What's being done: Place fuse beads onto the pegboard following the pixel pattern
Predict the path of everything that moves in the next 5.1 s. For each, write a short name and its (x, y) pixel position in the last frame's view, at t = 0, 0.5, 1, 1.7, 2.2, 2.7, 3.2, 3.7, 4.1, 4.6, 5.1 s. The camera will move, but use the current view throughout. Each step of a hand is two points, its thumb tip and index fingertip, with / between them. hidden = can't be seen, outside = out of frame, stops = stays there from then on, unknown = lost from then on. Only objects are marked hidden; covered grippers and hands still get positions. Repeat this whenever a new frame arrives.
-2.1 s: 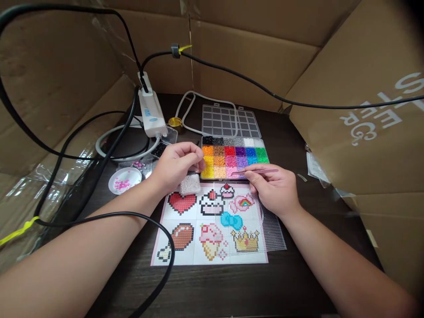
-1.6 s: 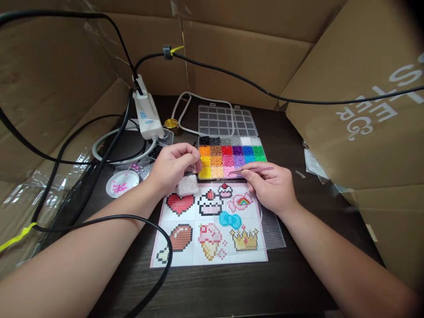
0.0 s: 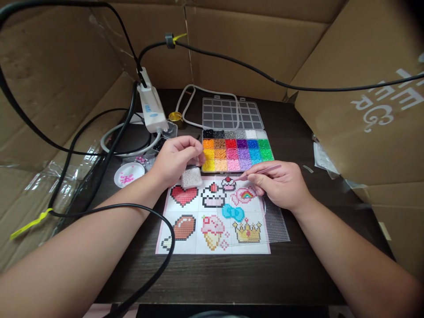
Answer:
pink tweezers: (259, 172) (259, 172) (259, 172) (259, 172) (259, 171) (259, 172) (259, 172) (262, 165) (258, 164) stops
right hand: (246, 175)/(242, 179) (245, 176)/(242, 179) (246, 177)/(242, 179) (246, 177)/(242, 178) (246, 177)/(242, 178) (247, 177)/(242, 178) (246, 177)/(242, 178) (253, 166)/(249, 168) (248, 163)/(244, 164) stops

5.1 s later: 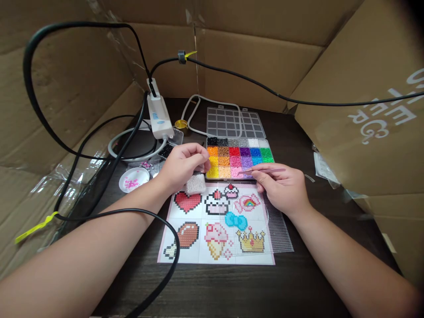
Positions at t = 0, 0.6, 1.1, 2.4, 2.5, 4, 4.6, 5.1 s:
pink tweezers: (263, 170) (263, 170) (262, 182) (262, 181) (262, 181) (264, 171) stops
right hand: (252, 171)/(248, 172) (254, 170)/(250, 173) (253, 185)/(247, 186) (251, 186)/(246, 188) (252, 184)/(247, 186) (253, 171)/(249, 174) stops

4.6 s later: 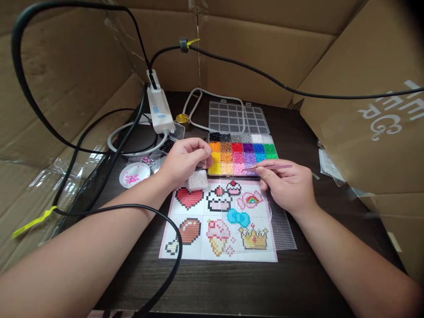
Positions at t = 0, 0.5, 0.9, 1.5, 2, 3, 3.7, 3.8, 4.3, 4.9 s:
pink tweezers: (268, 167) (269, 167) (270, 166) (266, 179) (266, 179) (266, 178) (266, 176) (267, 177) (270, 177) (271, 176)
right hand: (257, 167)/(252, 171) (257, 167)/(253, 170) (258, 166)/(254, 170) (255, 182)/(251, 185) (253, 182)/(250, 185) (255, 181)/(251, 185) (256, 178)/(253, 182) (255, 179)/(253, 183) (259, 180)/(254, 185) (259, 179)/(256, 183)

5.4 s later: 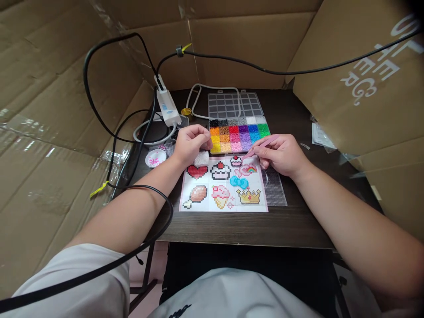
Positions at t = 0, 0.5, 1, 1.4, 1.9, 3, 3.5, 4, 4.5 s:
pink tweezers: (258, 148) (263, 144) (267, 142) (268, 142) (267, 148) (280, 149) (282, 147) hidden hidden
right hand: (250, 151)/(248, 155) (253, 149)/(253, 153) (264, 142)/(263, 146) (269, 143)/(263, 139) (270, 151)/(262, 149) (273, 135)/(272, 146) (287, 137)/(272, 140) unknown

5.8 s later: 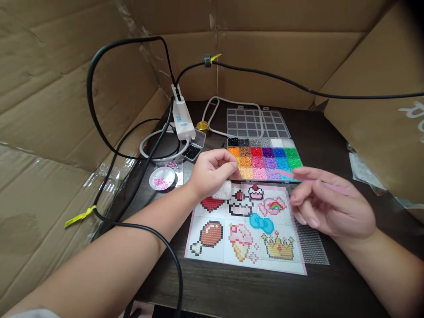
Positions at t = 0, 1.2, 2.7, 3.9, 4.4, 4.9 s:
pink tweezers: (317, 182) (326, 166) (345, 169) (347, 168) (328, 168) (324, 168)
left hand: (240, 166)/(237, 169) (231, 160)/(230, 165) (232, 158)/(229, 160) (229, 156)/(227, 158) stops
right hand: (313, 184)/(296, 172) (297, 174)/(308, 154) (356, 172)/(348, 145) (319, 164)/(325, 162) (307, 166)/(311, 163) (303, 167)/(316, 160)

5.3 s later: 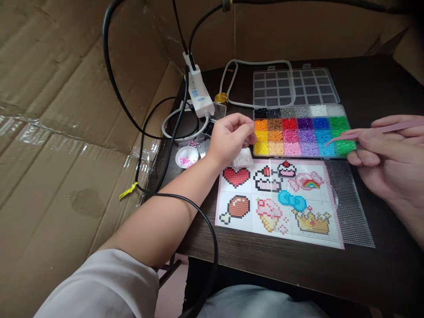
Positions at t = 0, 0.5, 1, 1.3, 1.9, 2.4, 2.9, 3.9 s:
pink tweezers: (376, 131) (372, 122) (421, 118) outside outside outside (404, 162) outside
right hand: (348, 139)/(373, 126) (366, 124)/(378, 113) outside outside outside (405, 108)/(422, 147) (376, 113)/(393, 144) outside/(414, 104)

